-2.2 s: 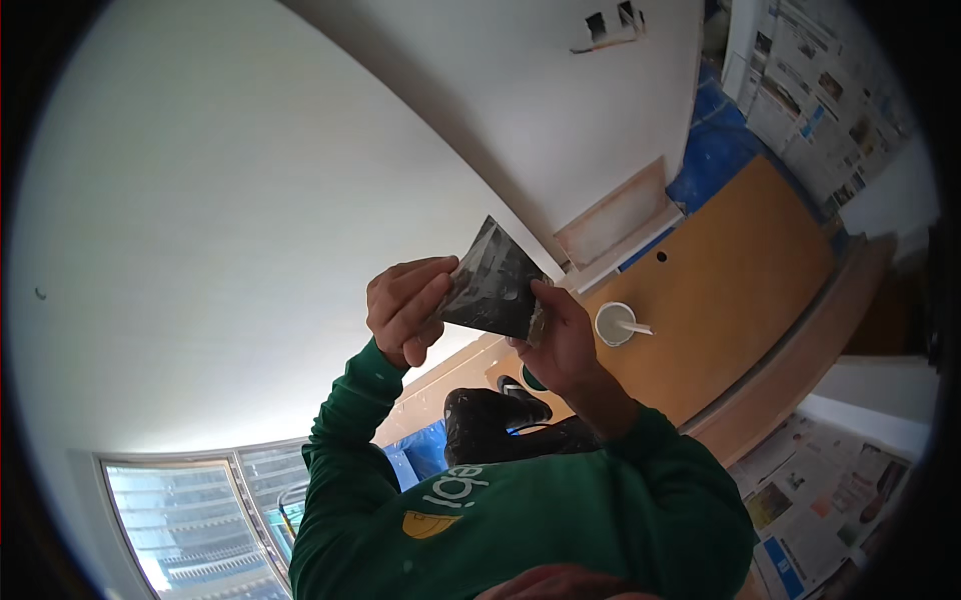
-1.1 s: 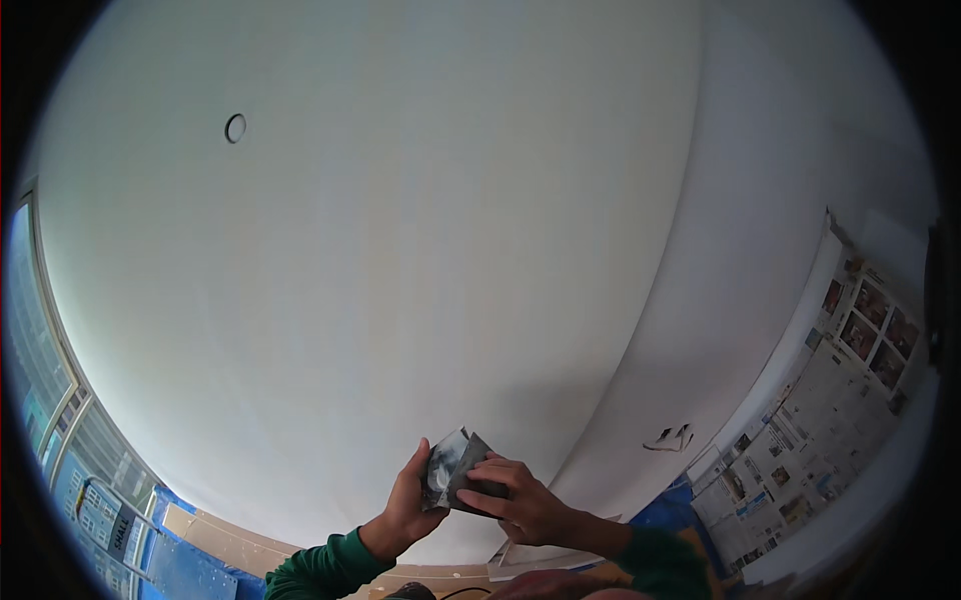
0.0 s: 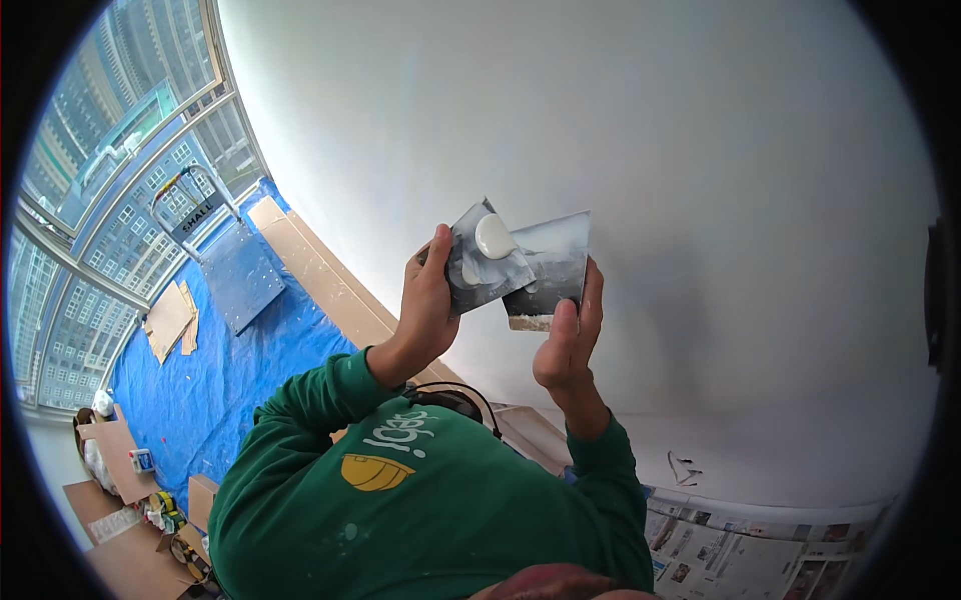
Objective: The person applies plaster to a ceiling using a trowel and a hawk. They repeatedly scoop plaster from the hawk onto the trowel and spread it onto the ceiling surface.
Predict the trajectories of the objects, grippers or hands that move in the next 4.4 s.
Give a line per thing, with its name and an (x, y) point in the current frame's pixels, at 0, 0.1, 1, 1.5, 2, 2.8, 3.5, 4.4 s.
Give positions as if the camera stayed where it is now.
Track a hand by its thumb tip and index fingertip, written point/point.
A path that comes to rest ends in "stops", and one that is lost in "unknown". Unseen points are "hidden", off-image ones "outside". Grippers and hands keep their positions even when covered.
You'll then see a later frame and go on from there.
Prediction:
small metal plaster scraper: (483, 258) (480, 256) (467, 263) (476, 268) (441, 241) (416, 290) (416, 268) (496, 313)
wide metal scraper with plaster-crusted grip: (551, 268) (527, 279) (537, 280) (538, 277) (507, 297) (455, 333) (470, 324) hidden
left hand: (439, 225)/(472, 234) (438, 221)/(470, 231) (426, 223)/(455, 232) (426, 232)/(453, 239) (374, 239)/(421, 232) (387, 249)/(440, 259) (409, 365)/(410, 293) (466, 281)/(493, 290)
right hand: (561, 303)/(567, 242) (531, 302)/(532, 248) (546, 316)/(549, 259) (536, 310)/(536, 262) (561, 291)/(541, 276) (470, 369)/(450, 369) (516, 288)/(469, 289) unknown

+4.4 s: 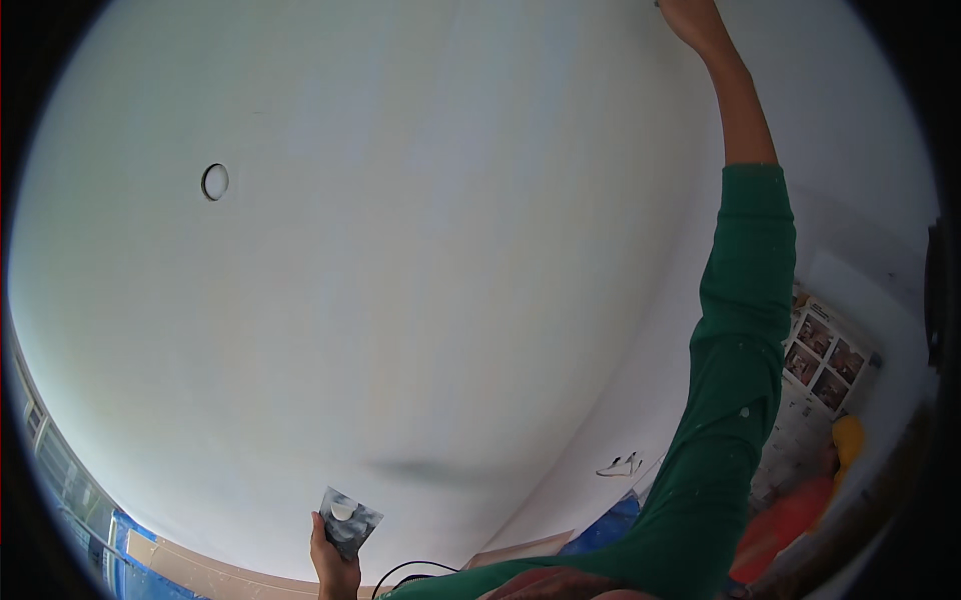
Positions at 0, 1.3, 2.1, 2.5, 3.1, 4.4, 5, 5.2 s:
small metal plaster scraper: (348, 520) (354, 520) (361, 465) (298, 503) (239, 491) (305, 513) stops
wide metal scraper with plaster-crusted grip: hidden (548, 28) (438, 362) (342, 443) (308, 522) hidden (526, 56) (462, 168)
left hand: (309, 514)/(333, 507) (319, 499)/(349, 501) (314, 425)/(366, 428) (225, 462)/(283, 456) (283, 575)/(250, 507) (272, 521)/(290, 510) (263, 509)/(295, 506) (261, 507)/(288, 498)
right hand: outside (564, 52)/(548, 18) (455, 394)/(434, 359) (363, 464)/(334, 443) (319, 481)/(287, 484) outside (541, 86)/(528, 54) (492, 214)/(464, 155)

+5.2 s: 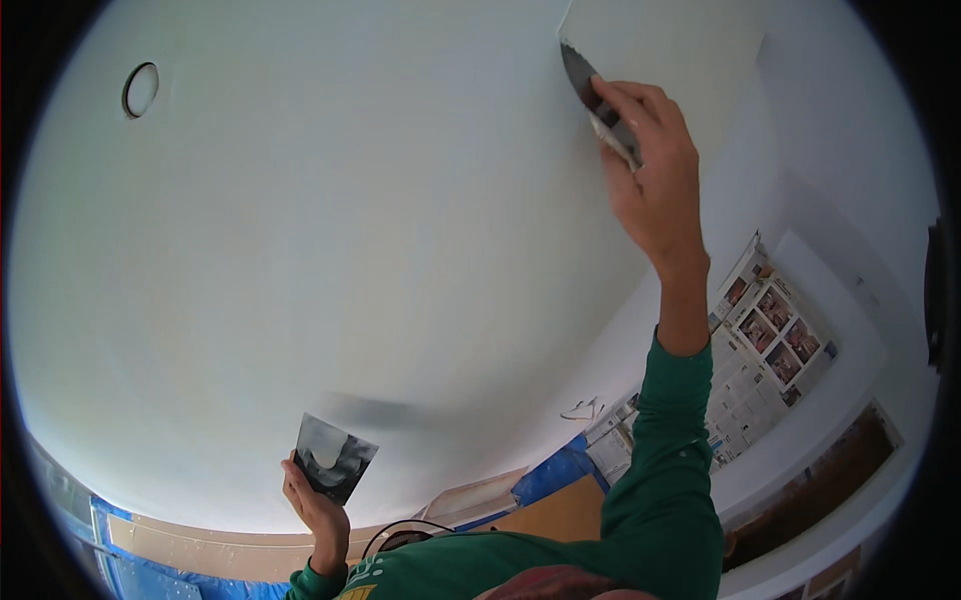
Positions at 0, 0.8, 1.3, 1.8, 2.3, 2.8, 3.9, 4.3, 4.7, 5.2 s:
small metal plaster scraper: (332, 457) (442, 390) (336, 389) (382, 407) (334, 456) (349, 476) (371, 430) (375, 403) (385, 395) (273, 445)
wide metal scraper with plaster-crusted grip: (595, 97) (551, 413) (535, 345) (456, 449) outside hidden (579, 7) (465, 211) (481, 383) (475, 305)
left hand: (277, 464)/(301, 448) (378, 342)/(435, 356) (231, 402)/(302, 338) (402, 542)/(386, 431) (355, 514)/(330, 456) (354, 517)/(341, 476) (346, 457)/(358, 420) (314, 417)/(350, 393) (316, 365)/(378, 365) (173, 503)/(217, 410)
right hand: (611, 145)/(603, 87) (534, 425)/(530, 394) (547, 373)/(539, 351) (482, 395)/(449, 404) outside outside (599, 42)/(589, 4) (490, 242)/(484, 187) (490, 395)/(462, 374) (474, 324)/(456, 300)

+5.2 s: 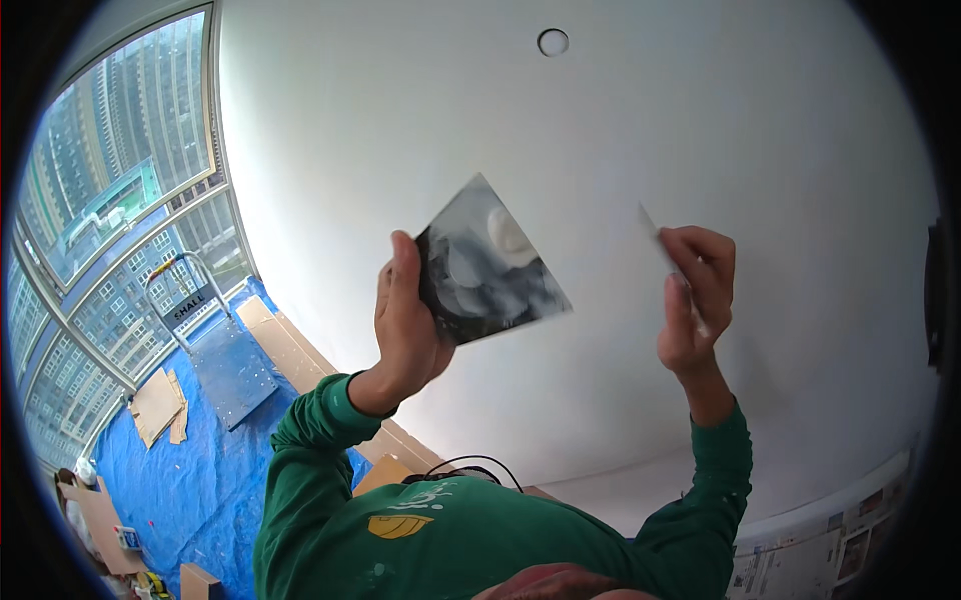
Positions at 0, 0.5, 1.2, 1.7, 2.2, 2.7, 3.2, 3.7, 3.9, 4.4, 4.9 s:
small metal plaster scraper: (485, 265) (532, 233) (469, 331) (479, 341) (484, 332) (483, 333) (508, 305) (485, 276) (467, 317) (439, 344) (442, 341)
wide metal scraper with plaster-crusted grip: (670, 259) (605, 308) hidden hidden (819, 20) (687, 175) (552, 273) (697, 206) hidden hidden hidden
left hand: (390, 241)/(464, 227) (524, 309)/(530, 247) (458, 344)/(463, 318) (463, 352)/(470, 329) (462, 341)/(476, 320) (457, 340)/(477, 319) (480, 252)/(520, 270) (468, 217)/(511, 228) (446, 268)/(479, 275) (418, 311)/(442, 317) (430, 305)/(451, 313)
right hand: (664, 278)/(659, 245) (656, 269)/(616, 260) unknown

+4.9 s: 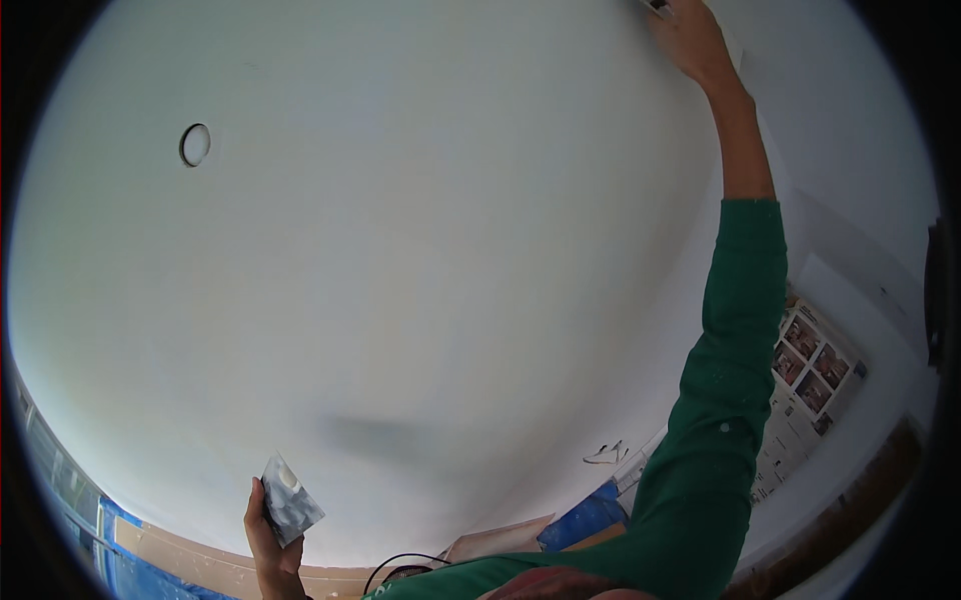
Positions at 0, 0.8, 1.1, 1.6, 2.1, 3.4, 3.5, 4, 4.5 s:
wide metal scraper with plaster-crusted grip: (656, 6) (675, 122) (643, 99) (591, 69) (544, 46) hidden hidden outside (377, 255)
left hand: (253, 475)/(275, 472) (253, 472)/(280, 465) (256, 484)/(279, 476) (258, 487)/(280, 481) (256, 485)/(282, 480) (263, 494)/(285, 487) (263, 495)/(285, 487) (261, 489)/(286, 482) (253, 494)/(278, 480)
right hand: (663, 12)/outside (674, 150)/(659, 95) outside outside (576, 76)/(553, 28) outside outside outside (418, 279)/(394, 241)

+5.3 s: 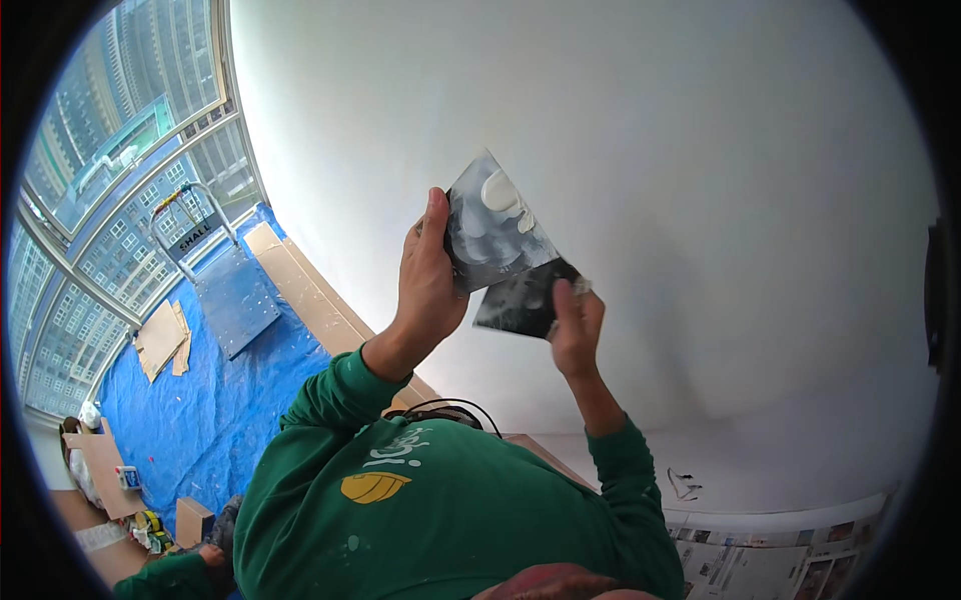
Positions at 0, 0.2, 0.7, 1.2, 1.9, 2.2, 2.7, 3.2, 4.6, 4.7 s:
small metal plaster scraper: (493, 228) (498, 233) (410, 226) (433, 292) (369, 258) (390, 211) (415, 247) (389, 288) (456, 277) (456, 277)
wide metal scraper with plaster-crusted grip: (529, 301) (576, 334) (511, 265) (530, 217) (494, 165) (453, 271) (859, 60) hidden hidden hidden
left hand: (426, 192)/(474, 199) (443, 191)/(491, 213) (328, 235)/(379, 203) (400, 277)/(421, 280) (305, 248)/(348, 233) (395, 301)/(391, 225) (412, 282)/(419, 250) (386, 297)/(389, 274) (442, 283)/(451, 265) (442, 283)/(451, 265)
right hand: (564, 281)/(543, 273) (568, 299)/(566, 334) (554, 275)/(547, 249) (572, 233)/(558, 220) (521, 196)/(505, 178) (510, 235)/(477, 232) unknown

